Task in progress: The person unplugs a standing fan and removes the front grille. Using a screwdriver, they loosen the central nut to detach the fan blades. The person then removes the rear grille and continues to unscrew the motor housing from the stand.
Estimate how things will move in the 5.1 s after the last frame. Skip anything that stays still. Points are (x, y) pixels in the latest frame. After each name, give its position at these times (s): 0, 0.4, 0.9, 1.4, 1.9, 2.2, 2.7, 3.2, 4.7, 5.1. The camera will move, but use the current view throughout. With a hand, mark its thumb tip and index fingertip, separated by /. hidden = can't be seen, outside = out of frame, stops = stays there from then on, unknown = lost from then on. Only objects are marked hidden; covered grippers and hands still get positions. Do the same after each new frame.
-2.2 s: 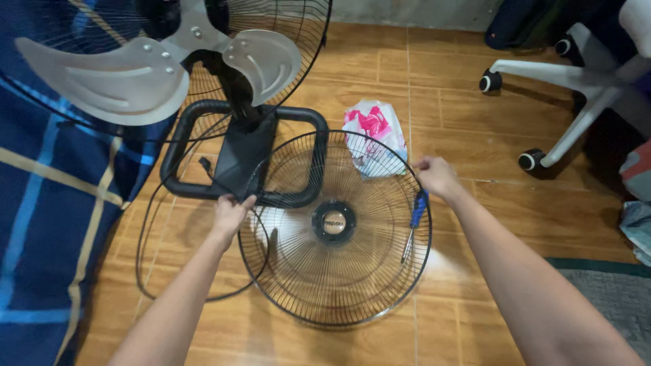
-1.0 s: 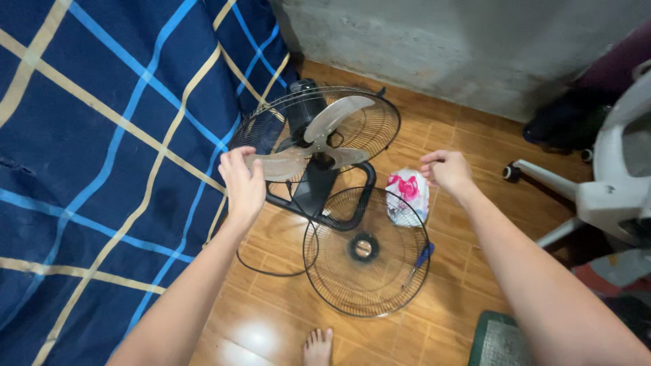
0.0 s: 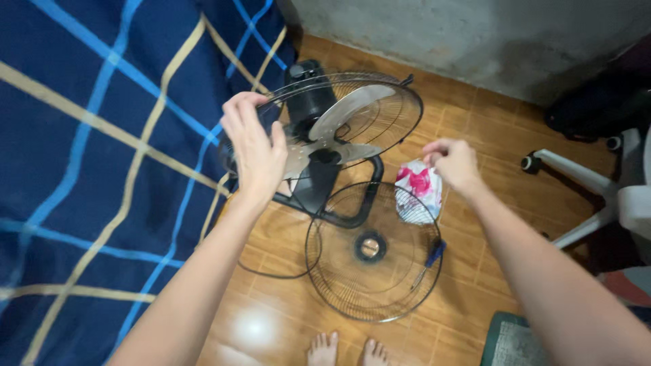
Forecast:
blue-handled screwdriver: (431, 261) (431, 261) (431, 261) (431, 261) (431, 261) (411, 269) (435, 262) (467, 267) (337, 144) (275, 128)
left hand: (276, 127)/(263, 101) (314, 155)/(311, 118) (378, 214)/(379, 188) (384, 225)/(384, 202) (380, 226)/(380, 204) (379, 225)/(379, 204) (376, 226)/(377, 203) (373, 239)/(372, 210) (319, 203)/(314, 164) (289, 186)/(297, 179)
right hand: (437, 157)/(428, 153) (438, 196)/(433, 195) (440, 232)/(439, 230) (441, 248)/(436, 247) (425, 263)/(424, 248) (415, 256)/(422, 251) (441, 243)/(448, 235) (458, 246)/(470, 241) (374, 137)/(376, 142) (342, 123)/(347, 125)

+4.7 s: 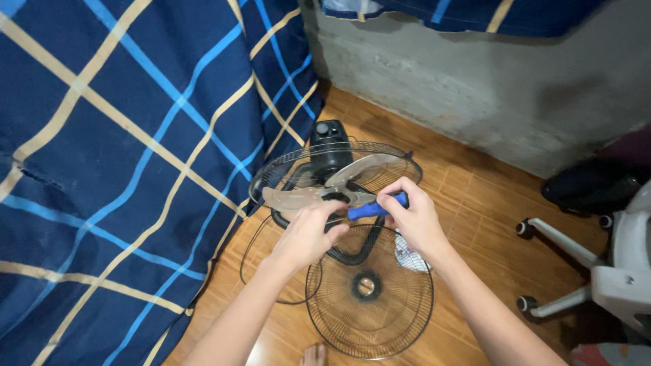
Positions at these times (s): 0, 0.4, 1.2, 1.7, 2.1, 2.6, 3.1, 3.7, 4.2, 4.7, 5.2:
blue-handled screwdriver: (364, 210) (337, 198) (329, 179) (335, 167) (323, 163) (341, 166) (380, 160) (385, 184) (384, 178) (383, 175) (393, 172)
black standing fan: (334, 178) (334, 178) (334, 178) (334, 178) (334, 178) (334, 178) (334, 178) (334, 178) (314, 175) (316, 171) (317, 170)
left hand: (347, 229)/(346, 207) (330, 217)/(335, 214) (323, 211)/(326, 210) (323, 204)/(328, 203) (324, 206)/(331, 203) (317, 174)/(319, 169) (307, 167)/(305, 155) (299, 210)/(304, 210) (276, 148)/(296, 164) (287, 142)/(299, 155) (301, 135)/(303, 141)
right hand: (382, 197)/(383, 199) (365, 188)/(367, 188) (419, 161)/(431, 81) (418, 151)/(428, 91) (369, 192)/(369, 158) (369, 198)/(373, 188) (405, 187)/(408, 176) (401, 206)/(407, 198) (398, 199)/(396, 189) stops

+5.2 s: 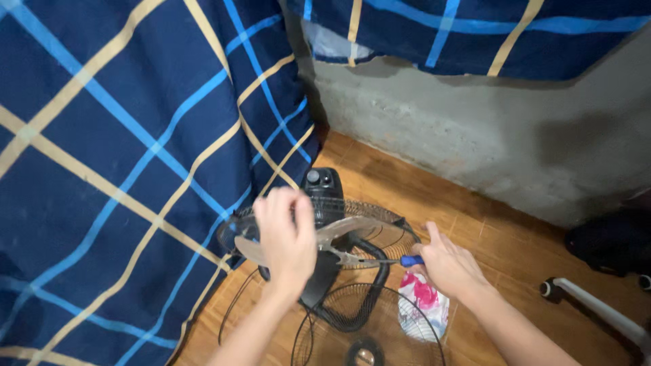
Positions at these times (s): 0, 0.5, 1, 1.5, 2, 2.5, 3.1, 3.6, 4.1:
blue-handled screwdriver: (405, 261) (398, 269) (395, 282) (390, 328) (370, 347) (388, 347) (388, 334) (389, 338) (384, 302)
black standing fan: (321, 224) (331, 226) (328, 235) (356, 242) (364, 252) (363, 250) (359, 245) stops
gray three-blade fan propeller: (318, 243) (318, 243) (318, 243) (318, 243) (318, 243) (318, 243) (339, 272) (329, 267) (322, 259)
left hand: (300, 204)/(303, 209) (341, 211)/(327, 194) (342, 219)/(332, 217) (376, 236)/(369, 228) (378, 253)/(372, 243) (332, 203)/(322, 191) (340, 238)/(337, 240) (363, 270)/(327, 243) (325, 284)/(328, 257)
right hand: (410, 272)/(410, 256) (409, 278)/(410, 270) (403, 291)/(406, 279) (400, 342)/(406, 330) (375, 364)/(384, 353) (398, 363)/(404, 342) (393, 347)/(406, 337) (398, 350)/(404, 337) (391, 315)/(399, 300)

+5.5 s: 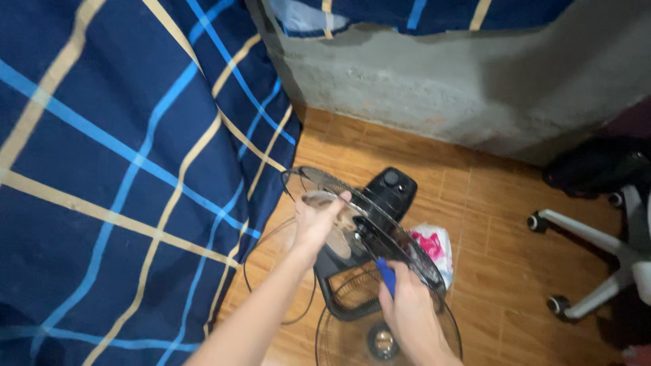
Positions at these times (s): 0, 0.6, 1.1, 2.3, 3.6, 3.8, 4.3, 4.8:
left hand: (347, 196)/(315, 194) (350, 208)/(303, 196) (357, 212)/(302, 197) (363, 222)/(306, 200) stops
right hand: (383, 283)/(390, 262) (377, 275)/(388, 260) (374, 275)/(385, 264) (379, 278)/(386, 268) (379, 270)/(386, 272) (376, 259)/(380, 259) (374, 271)/(381, 266) (375, 276)/(381, 265)

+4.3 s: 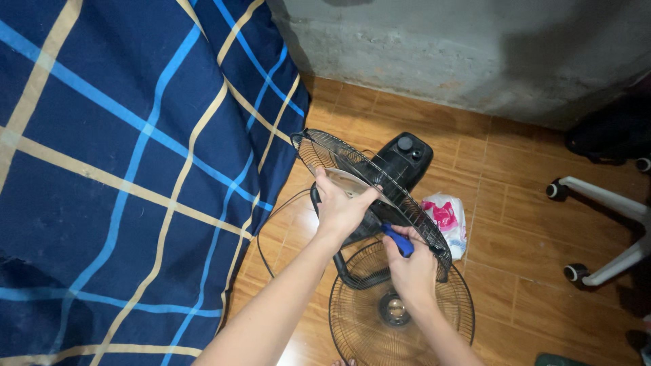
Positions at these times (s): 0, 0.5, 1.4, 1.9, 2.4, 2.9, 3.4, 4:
right hand: (386, 238)/(393, 233) (388, 243)/(393, 232) (396, 236)/(402, 232) (395, 232)/(405, 222) (399, 225)/(409, 222) (405, 232)/(410, 223) (405, 236)/(410, 226) (405, 228)/(412, 220)

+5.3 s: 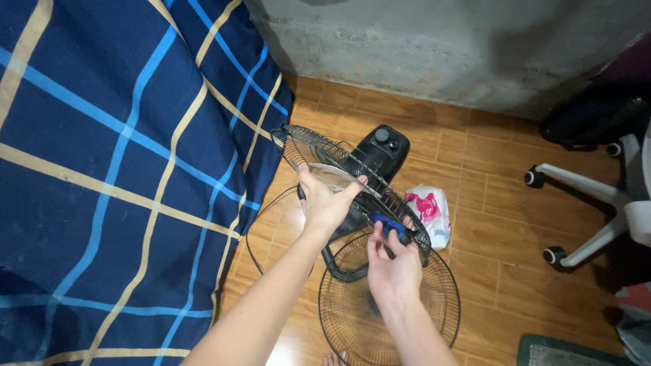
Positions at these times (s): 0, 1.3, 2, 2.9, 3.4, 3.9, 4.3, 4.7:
blue-handled screwdriver: (382, 222) (379, 215) (376, 217) (373, 208) stops
left hand: (363, 181)/(298, 165) (360, 182)/(297, 165) (332, 206)/(324, 196) (344, 212)/(346, 199) (347, 203)/(348, 204) (347, 196)/(349, 183) (347, 197)/(350, 190) (345, 191)/(345, 180)
right hand: (394, 232)/(402, 226) (395, 229)/(405, 225) (398, 226)/(401, 222) (394, 218)/(401, 217) (396, 221)/(401, 215) (392, 220)/(401, 213) (389, 218)/(397, 213) (390, 221)/(393, 221)

